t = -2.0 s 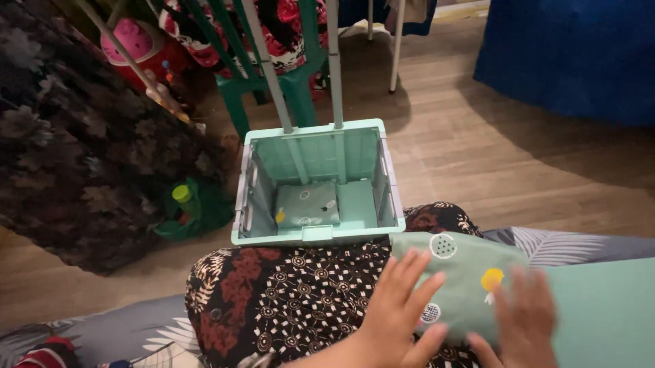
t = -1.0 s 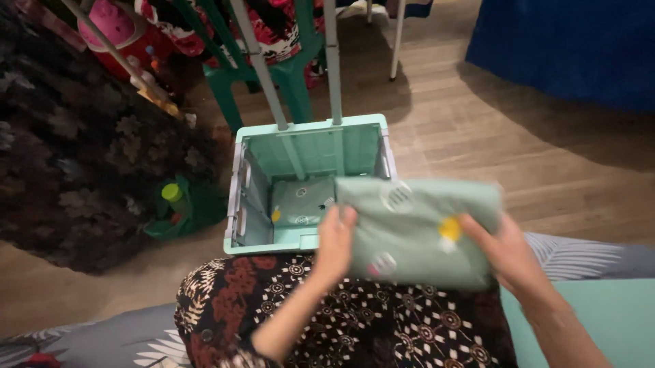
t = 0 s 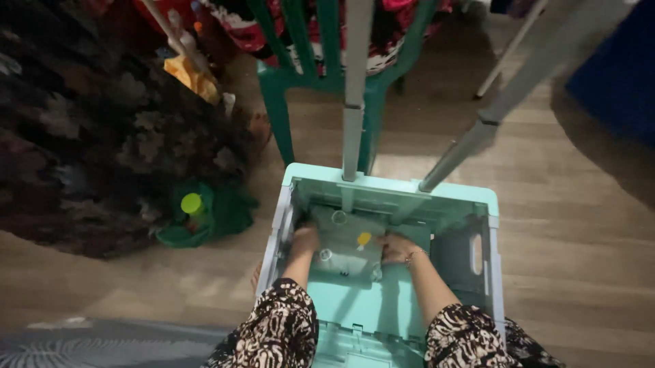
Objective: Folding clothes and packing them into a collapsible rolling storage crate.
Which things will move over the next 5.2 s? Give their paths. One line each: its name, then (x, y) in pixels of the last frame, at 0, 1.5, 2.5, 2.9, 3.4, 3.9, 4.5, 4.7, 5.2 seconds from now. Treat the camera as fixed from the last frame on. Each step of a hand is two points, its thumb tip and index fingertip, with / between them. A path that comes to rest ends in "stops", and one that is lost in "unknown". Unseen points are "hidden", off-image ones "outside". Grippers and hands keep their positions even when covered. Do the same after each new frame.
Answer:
left hand: (316, 227)/(314, 223) (324, 241)/(336, 226) (332, 245)/(325, 219) (319, 240)/(316, 234) (315, 231)/(312, 221) (348, 257)/(332, 222) (318, 272)/(329, 218) (327, 260)/(333, 217) (341, 273)/(350, 223)
right hand: (374, 236)/(370, 237) (372, 221)/(381, 229) (370, 221)/(381, 224) (368, 234)/(372, 225) (370, 251)/(376, 257) (370, 250)/(378, 242) (359, 267)/(369, 214) (358, 268)/(368, 212) (361, 253)/(356, 218)

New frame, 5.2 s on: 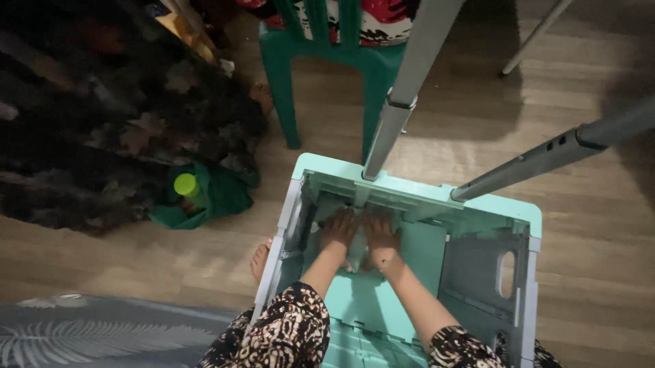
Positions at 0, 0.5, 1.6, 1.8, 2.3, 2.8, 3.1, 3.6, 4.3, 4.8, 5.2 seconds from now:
folded sage green printed cloth: (357, 240) (356, 240) (345, 248) stops
mint green rolling crate: (399, 272) (399, 272) (399, 272) (389, 274) (384, 267) (396, 265) (386, 245) stops
left hand: (344, 265)/(358, 213) (343, 261)/(361, 211) (264, 273)/(237, 244) (260, 279)/(249, 255) (263, 310)/(251, 246) (247, 366)/(225, 305) outside outside outside outside outside
right hand: (367, 245)/(366, 208) (361, 271)/(364, 211) (464, 328)/(493, 275) (479, 334)/(532, 280) (499, 328)/(532, 269) (497, 319)/(535, 262) (475, 304)/(513, 256) (418, 340)/(440, 286) outside outside outside

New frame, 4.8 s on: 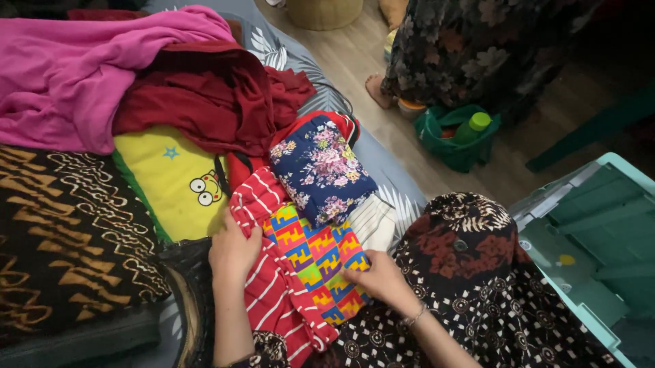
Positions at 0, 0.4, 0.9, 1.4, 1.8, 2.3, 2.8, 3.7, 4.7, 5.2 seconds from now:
folded multicolored F-pattern cloth: (319, 261) (319, 283) (407, 302) (554, 354) outside outside outside outside outside outside
red garment with white stripes: (269, 276) (266, 255) (274, 230) (274, 230) hidden hidden hidden hidden hidden hidden
left hand: (257, 229)/(224, 209) (263, 216)/(228, 197) (351, 231)/(358, 223) (502, 300)/(513, 286) outside outside outside outside outside outside
right hand: (344, 275)/(358, 258) (348, 284)/(338, 273) (459, 334)/(435, 284) outside outside outside outside outside outside outside

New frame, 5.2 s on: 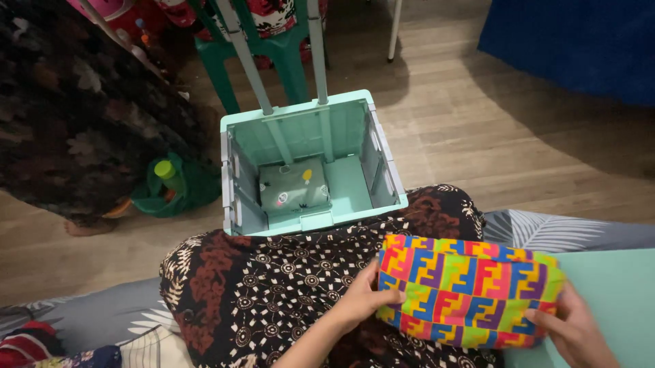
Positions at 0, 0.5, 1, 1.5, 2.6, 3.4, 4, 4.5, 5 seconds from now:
folded multicolored F-pattern cloth: (468, 291) (456, 285) (439, 296) (450, 308) (429, 294) (331, 171) (346, 173) (348, 176) (343, 180)
left hand: (401, 295)/(400, 265) (371, 258)/(396, 244) (393, 251)/(424, 256) (435, 245)/(430, 224) (394, 277)/(401, 272) (315, 165)/(319, 165) (341, 178)/(339, 174) (333, 175)/(328, 167) (308, 188)/(312, 154)
right hand: (534, 308)/(536, 269) (516, 324)/(515, 331) (482, 329)/(515, 289) (503, 253)/(512, 232) (465, 305)/(468, 278) (340, 156)/(338, 160) (356, 169)/(361, 166) (362, 180)/(370, 173) (347, 174)/(363, 159)

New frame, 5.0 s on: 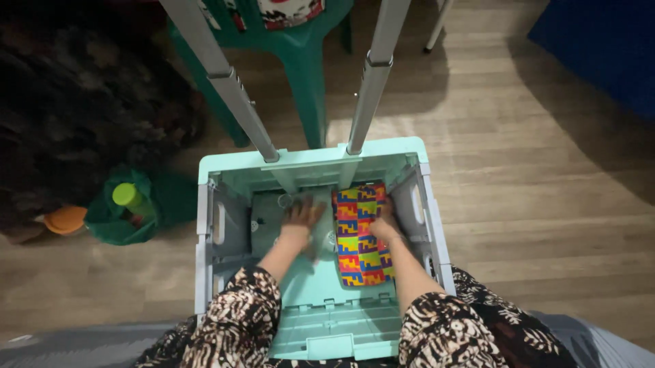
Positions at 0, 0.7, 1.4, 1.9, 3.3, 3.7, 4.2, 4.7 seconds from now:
left hand: (317, 244)/(324, 201) (324, 252)/(323, 203) (322, 257)/(327, 209) (331, 247)/(329, 211) outside outside outside outside
right hand: (366, 220)/(387, 200) (373, 220)/(375, 196) (357, 250)/(349, 192) (357, 227)/(356, 198) outside outside outside outside

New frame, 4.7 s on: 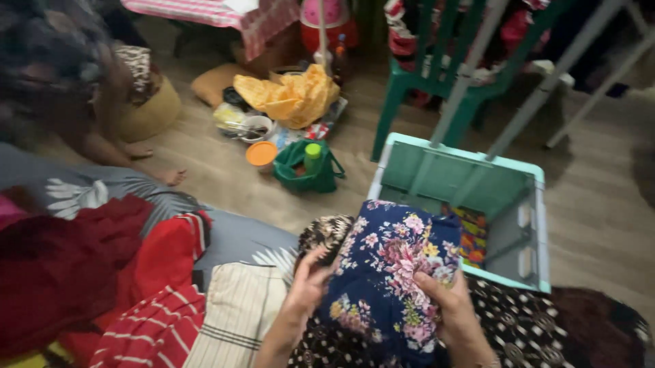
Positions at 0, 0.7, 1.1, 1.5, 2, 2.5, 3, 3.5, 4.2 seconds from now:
folded navy floral cloth: (394, 276) (426, 275) (359, 275) (372, 285) (340, 293) (342, 289) (334, 288) (338, 308) (392, 295)
left hand: (303, 287)/(326, 250) (394, 305)/(394, 283) (325, 300)/(338, 281) (285, 292)/(303, 253) (295, 311)/(284, 290) (324, 314)/(290, 278) (334, 311)/(311, 269) (306, 323)/(300, 298) (333, 344)/(335, 320)
right hand: (417, 275)/(422, 246) (420, 309)/(465, 272) (405, 337)/(423, 290) (406, 312)/(404, 288) (378, 314)/(385, 284) (345, 337)/(378, 285) (329, 333)/(338, 291) (379, 309)/(384, 294) (446, 326)/(401, 302)

